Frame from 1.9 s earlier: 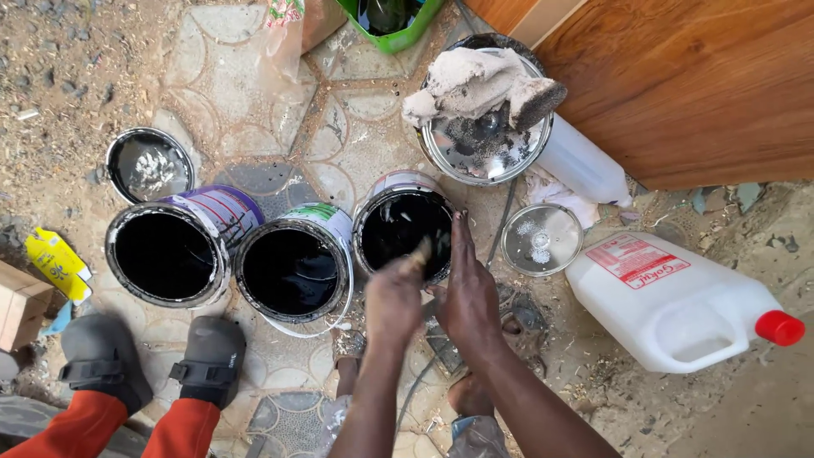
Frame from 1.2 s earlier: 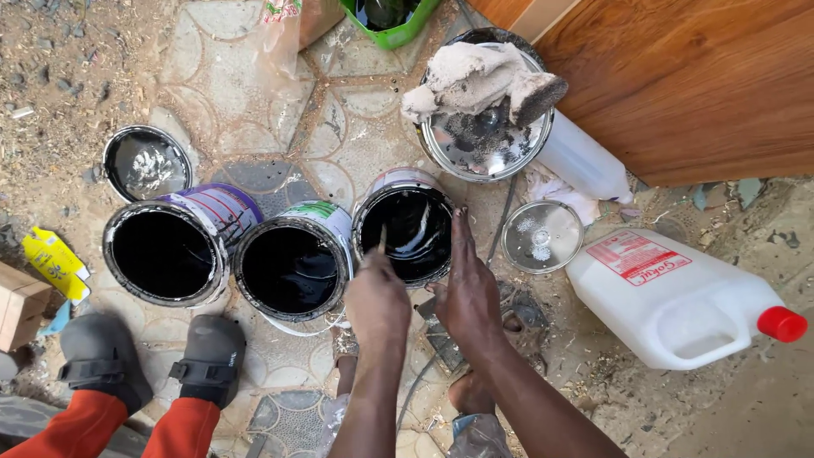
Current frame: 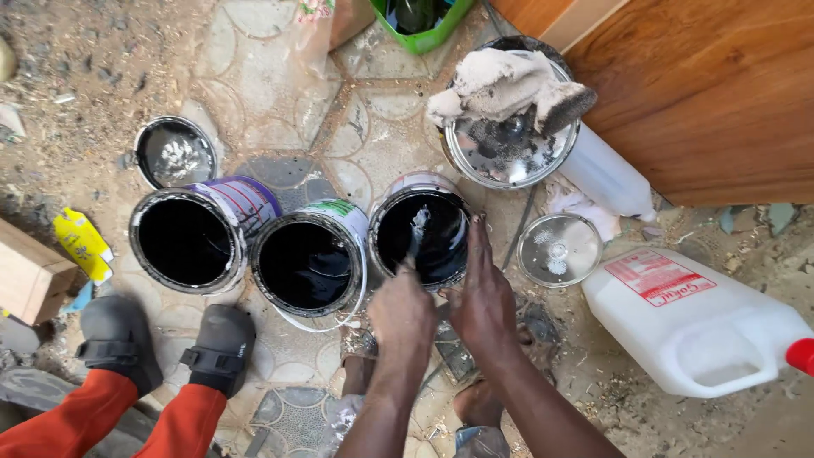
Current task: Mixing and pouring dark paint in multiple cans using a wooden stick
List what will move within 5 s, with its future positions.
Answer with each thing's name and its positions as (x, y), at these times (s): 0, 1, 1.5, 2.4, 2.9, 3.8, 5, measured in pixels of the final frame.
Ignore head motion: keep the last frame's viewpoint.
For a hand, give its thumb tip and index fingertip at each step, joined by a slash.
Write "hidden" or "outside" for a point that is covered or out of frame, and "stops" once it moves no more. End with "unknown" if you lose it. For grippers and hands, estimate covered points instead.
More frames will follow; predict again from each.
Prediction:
wooden stirring stick: (412, 252) (428, 248) (426, 268) (426, 264) (426, 262) (404, 252) (422, 265)
left hand: (409, 291)/(412, 274) (421, 270)/(430, 274) (426, 282)/(442, 298) (386, 257)/(387, 242) (426, 276)/(433, 283) (405, 278)/(409, 283) (428, 293)/(431, 293)

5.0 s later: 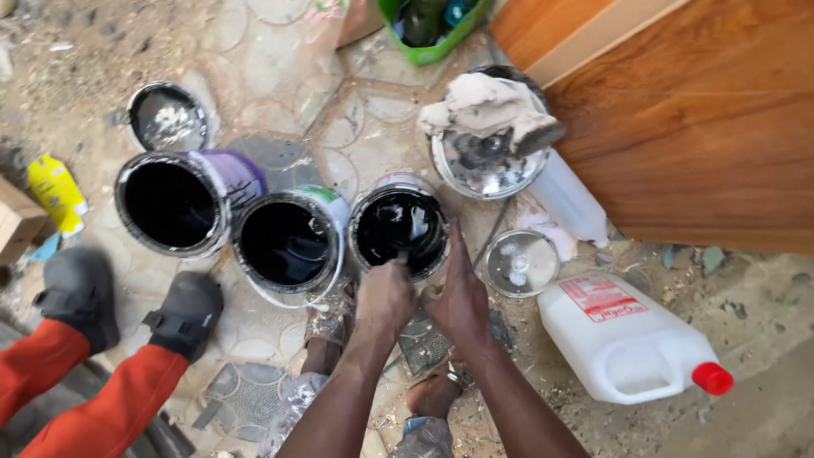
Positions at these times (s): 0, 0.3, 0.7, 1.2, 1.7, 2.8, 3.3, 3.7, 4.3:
wooden stirring stick: (402, 257) (383, 253) (400, 240) (401, 247) hidden (399, 261) stops
large white plastic jug with red label: (623, 337) (623, 337) (623, 337) (623, 337) (623, 337) (623, 337) (638, 333) (619, 353) (518, 365)
red screw cap: (712, 378) (712, 378) (712, 378) (712, 378) (712, 378) (712, 378) (741, 371) (741, 396) (615, 417)
left hand: (405, 284)/(408, 285) (391, 277)/(397, 279) (394, 257)/(410, 254) (402, 259)/(406, 249) (411, 253)/(415, 227) (429, 294)/(419, 266) (687, 440)/(692, 378) (693, 434)/(666, 366) (554, 424)/(554, 369)
right hand: (433, 289)/(455, 221) (436, 284)/(458, 220) (448, 270)/(465, 216) (453, 273)/(475, 253) (434, 275)/(431, 271) (496, 306)/(515, 285) (712, 353)/(730, 381) (727, 421)/(699, 407) (607, 425)/(590, 409)

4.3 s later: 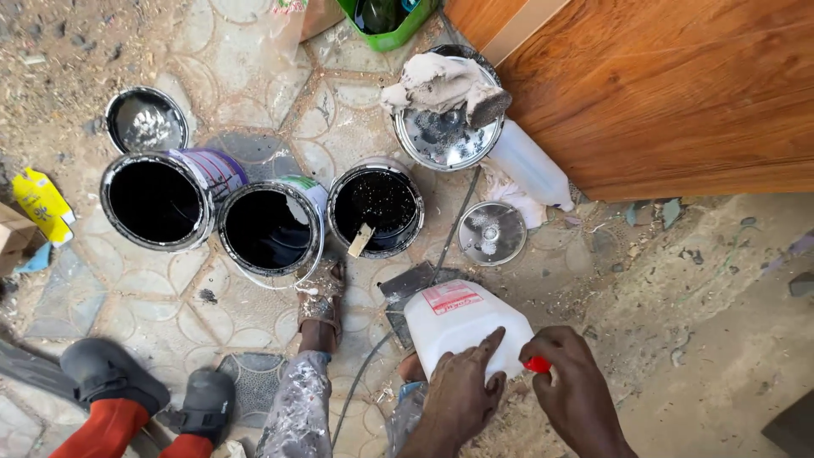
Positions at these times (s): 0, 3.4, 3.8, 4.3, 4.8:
large white plastic jug with red label: (466, 331) (398, 357) (373, 346) (370, 356) (373, 355)
red screw cap: (538, 364) hidden (419, 334) stops
left hand: (494, 380)/(495, 331) (429, 403)/(389, 349) (384, 299)/(357, 292) (379, 281)/(355, 286) (382, 282)/(358, 287)
right hand: (543, 378)/(528, 365) (480, 294)/(481, 285) (419, 296)/(413, 293) stops

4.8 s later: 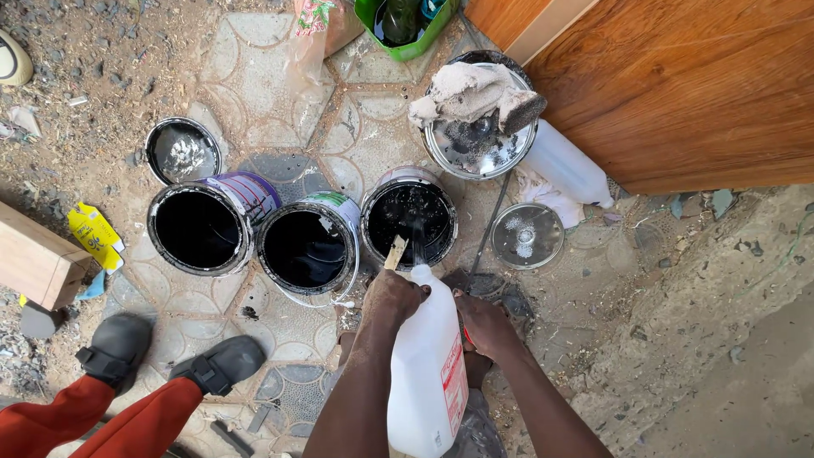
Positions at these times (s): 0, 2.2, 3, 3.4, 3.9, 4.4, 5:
wooden stirring stick: (396, 252) (396, 252) (396, 252) (396, 252) (396, 252) (422, 236) (382, 216)
large white plastic jug with red label: (426, 364) (673, 311) (635, 311) (617, 310) (644, 327) stops
red screw cap: (467, 336) hidden (716, 372) (703, 366) (684, 392) (491, 351) hidden
left hand: (426, 288)/(402, 295) (712, 397)/(664, 318) (723, 341)/(718, 326) (697, 335)/(699, 333) (489, 290)/(476, 259) (400, 264)/(407, 237) (371, 223)/(388, 213)
right hand: (459, 301)/(460, 299) (791, 445)/outside (703, 347)/(711, 352) (697, 343)/(698, 348) (729, 381)/(738, 366) (503, 333)/(497, 322) (530, 318)/(509, 313)

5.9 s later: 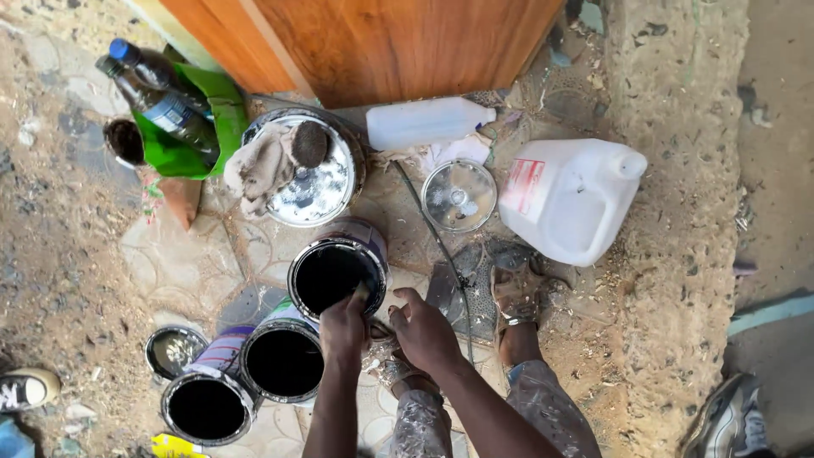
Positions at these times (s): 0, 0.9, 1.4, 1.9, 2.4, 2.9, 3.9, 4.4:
wooden stirring stick: (360, 295) (337, 294) (338, 283) (343, 288) (359, 288) (327, 273) (355, 293) (315, 277)
red screw cap: hidden (691, 176) (650, 167) (639, 168) stops
left hand: (364, 295)/(372, 311) (338, 311)/(339, 324) (344, 303)/(340, 313) (345, 311)/(347, 320) (363, 297)/(367, 303) (332, 285)/(344, 280) (365, 318)/(368, 317) (322, 292)/(328, 284)
right hand: (394, 311)/(397, 295) (668, 178)/(724, 121) (628, 191)/(662, 137) (683, 162)/(687, 162) (421, 269)/(416, 251) (389, 287)/(384, 252) (390, 293)/(393, 260) (389, 294)/(391, 261)

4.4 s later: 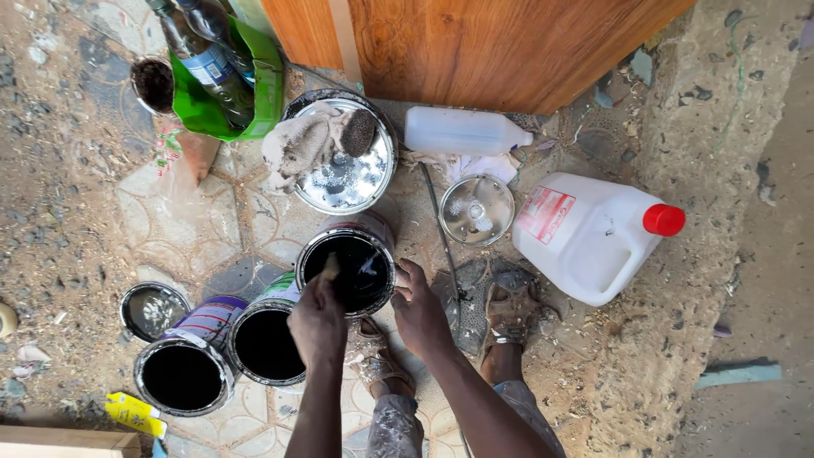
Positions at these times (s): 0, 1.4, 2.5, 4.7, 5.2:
wooden stirring stick: (329, 270) (340, 292) (361, 258) hidden (307, 274)
left hand: (327, 284)/(332, 275) (348, 319)/(349, 318) (360, 270)/(359, 280) unknown
right hand: (396, 295)/(401, 262) (392, 299)/(398, 264) (390, 318)/(406, 286) (445, 332)/(445, 312) (430, 335)/(431, 317)

